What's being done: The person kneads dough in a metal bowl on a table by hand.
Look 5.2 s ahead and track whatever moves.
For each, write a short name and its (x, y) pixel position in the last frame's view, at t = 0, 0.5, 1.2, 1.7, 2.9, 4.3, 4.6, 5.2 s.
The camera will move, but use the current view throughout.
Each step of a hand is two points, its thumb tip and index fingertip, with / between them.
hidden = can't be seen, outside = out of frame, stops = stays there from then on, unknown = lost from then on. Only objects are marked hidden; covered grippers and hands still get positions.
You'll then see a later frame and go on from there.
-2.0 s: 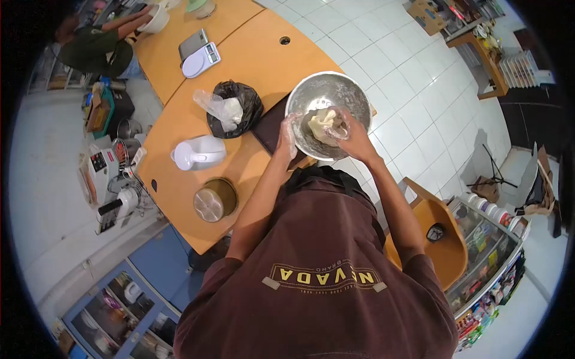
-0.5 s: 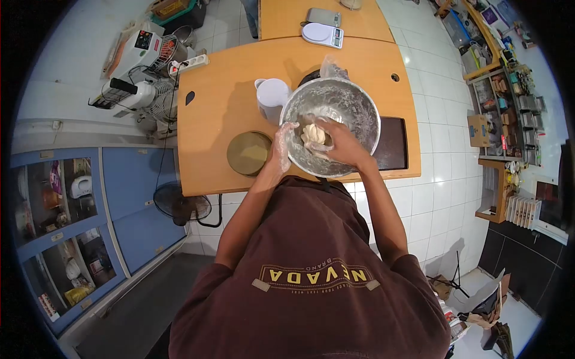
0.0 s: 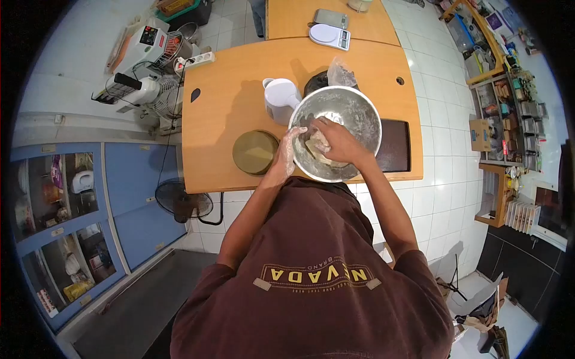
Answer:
metal mixing bowl: (335, 134) (314, 130) (305, 120) (307, 127) (283, 135) (262, 142) (240, 149) (242, 152)
lump of pale dough: (318, 144) (307, 142) (299, 136) (298, 132) (282, 155) (259, 154) (242, 161) (234, 160)
left hand: (300, 129)/(304, 127) (276, 125)/(282, 124) (270, 121)/(277, 118) (274, 125)/(277, 124) (251, 141)/(257, 136) (236, 155)/(240, 153) (218, 157)/(222, 155) (216, 155)/(224, 153)
right hand: (320, 145)/(313, 126) (315, 118)/(319, 119) (304, 148)/(296, 116) (299, 138)/(302, 119) (290, 162)/(278, 139) (256, 155)/(265, 135) (239, 166)/(247, 143) (227, 165)/(238, 147)

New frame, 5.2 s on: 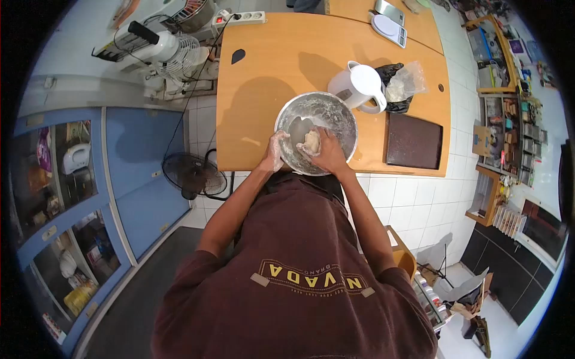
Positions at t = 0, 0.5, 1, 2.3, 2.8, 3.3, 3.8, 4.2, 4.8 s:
metal mixing bowl: (316, 134) (319, 134) (316, 133) (272, 119) (276, 117) (331, 138) (325, 138) stops
lump of pale dough: (311, 143) (320, 144) (318, 143) (278, 128) (280, 127) (331, 147) (327, 143) stops
left hand: (285, 134)/(291, 131) (285, 135)/(286, 136) (286, 141)/(290, 140) (242, 133)/(248, 127) (239, 127)/(246, 127) (301, 148)/(304, 145) (301, 146)/(300, 147) (298, 150)/(300, 151) (298, 151)/(297, 147)
right hand: (303, 148)/(316, 129) (323, 150)/(332, 132) (355, 142)/(356, 133) (326, 113)/(310, 119) (345, 114)/(327, 115) (390, 138)/(379, 135) (323, 140)/(332, 128) (316, 144)/(323, 128) (308, 136)/(318, 123)

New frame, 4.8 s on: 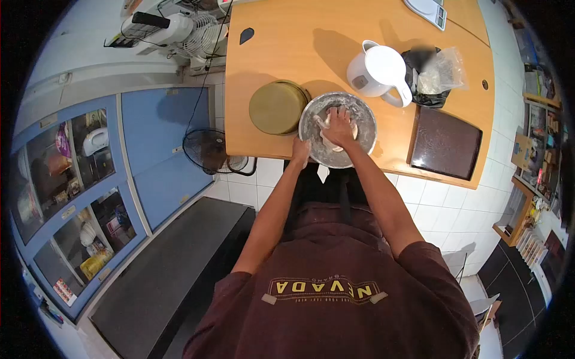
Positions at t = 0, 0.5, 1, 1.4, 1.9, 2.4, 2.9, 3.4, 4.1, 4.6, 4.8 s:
metal mixing bowl: (338, 130) (337, 131) (336, 132) (336, 132) (340, 134) (343, 136) (350, 136) stops
lump of pale dough: (336, 133) (330, 143) (330, 144) (335, 134) (328, 142) (328, 145) (341, 151) (352, 143) (356, 128) (346, 128) (344, 132)
left hand: (309, 139)/(309, 135) (306, 135)/(302, 131) (307, 135)/(305, 130) (310, 137)/(310, 133) (311, 135)/(305, 134) (314, 136)/(312, 130) (318, 136)/(316, 122) (322, 133)/(317, 115) (317, 131)/(311, 117) (319, 136)/(311, 121) (318, 137)/(311, 121)
right hand: (319, 125)/(332, 110) (331, 140)/(337, 131) (325, 144)/(326, 129) (323, 121)/(329, 115) (331, 147)/(333, 127) (332, 154)/(328, 124) (341, 160)/(339, 136) (349, 151)/(356, 131) (354, 137)/(368, 113) (338, 138)/(345, 112) (331, 137)/(336, 114)

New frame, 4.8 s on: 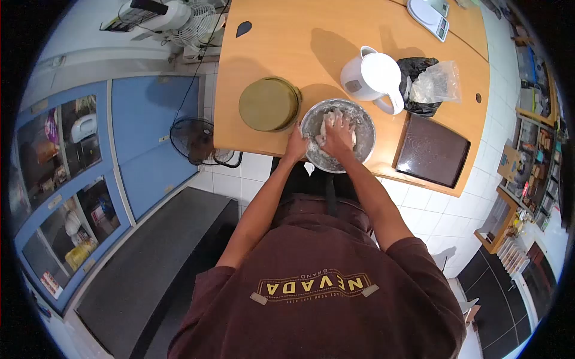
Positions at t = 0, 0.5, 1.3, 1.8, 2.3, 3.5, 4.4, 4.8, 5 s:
lump of pale dough: (333, 134) (326, 138) (329, 152) (324, 146) (322, 128) (329, 136) (323, 139) (326, 129) (323, 137)
right hand: (320, 137)/(326, 115) (320, 145)/(327, 120) (333, 158)/(337, 140) (329, 159)/(323, 135) (317, 134)/(329, 113) (330, 142)/(344, 123) (318, 139)/(324, 124) (317, 125)/(334, 111) (317, 145)/(331, 124)

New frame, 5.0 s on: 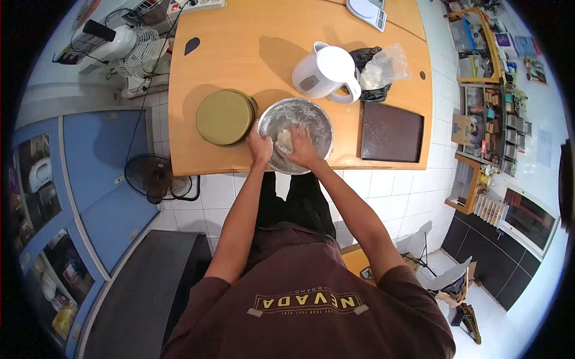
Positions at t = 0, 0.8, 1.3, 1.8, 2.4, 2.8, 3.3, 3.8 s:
lump of pale dough: (286, 141) (284, 152) (291, 141) (296, 145) (284, 125) (279, 124) (282, 129) (283, 144)
right hand: (281, 150)/(291, 126) (291, 165)/(288, 139) (291, 137)/(299, 128) (297, 142)/(305, 133) (282, 136)/(301, 113) (276, 131)/(294, 111) (280, 137)/(297, 119) (295, 172)/(290, 146)

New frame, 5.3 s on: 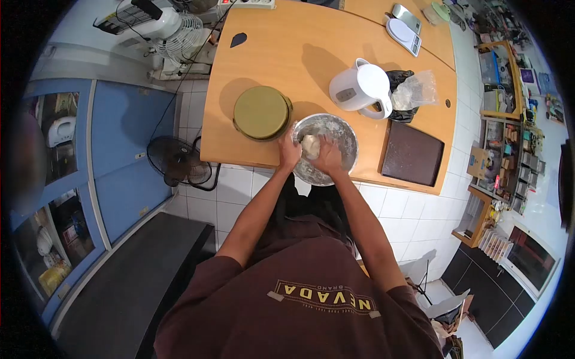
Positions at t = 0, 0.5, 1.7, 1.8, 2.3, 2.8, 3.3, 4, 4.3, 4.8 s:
metal mixing bowl: (323, 149) (324, 150) (326, 143) (325, 143) (325, 142) (328, 142) (328, 142) (329, 142) (333, 141) (330, 135)
lump of pale dough: (311, 146) (313, 158) (315, 160) (315, 161) (312, 149) (312, 140) (316, 154) (310, 142) (319, 137) (322, 150)
left hand: (295, 141)/(294, 121) (298, 140)/(300, 120) (301, 130)/(302, 111) (302, 130)/(302, 112) (299, 129)/(301, 112) (300, 140)/(294, 120) (301, 135)/(299, 115) (304, 135)/(302, 116) (308, 130)/(307, 111) (305, 126)/(300, 107)
right hand: (309, 156)/(319, 134) (311, 158)/(321, 142) (314, 171)/(322, 146) (316, 171)/(325, 146) (316, 160)/(316, 136) (311, 145)/(325, 129) (317, 159)/(321, 138) (312, 149)/(314, 132) (319, 140)/(330, 126) (326, 163)/(331, 136)

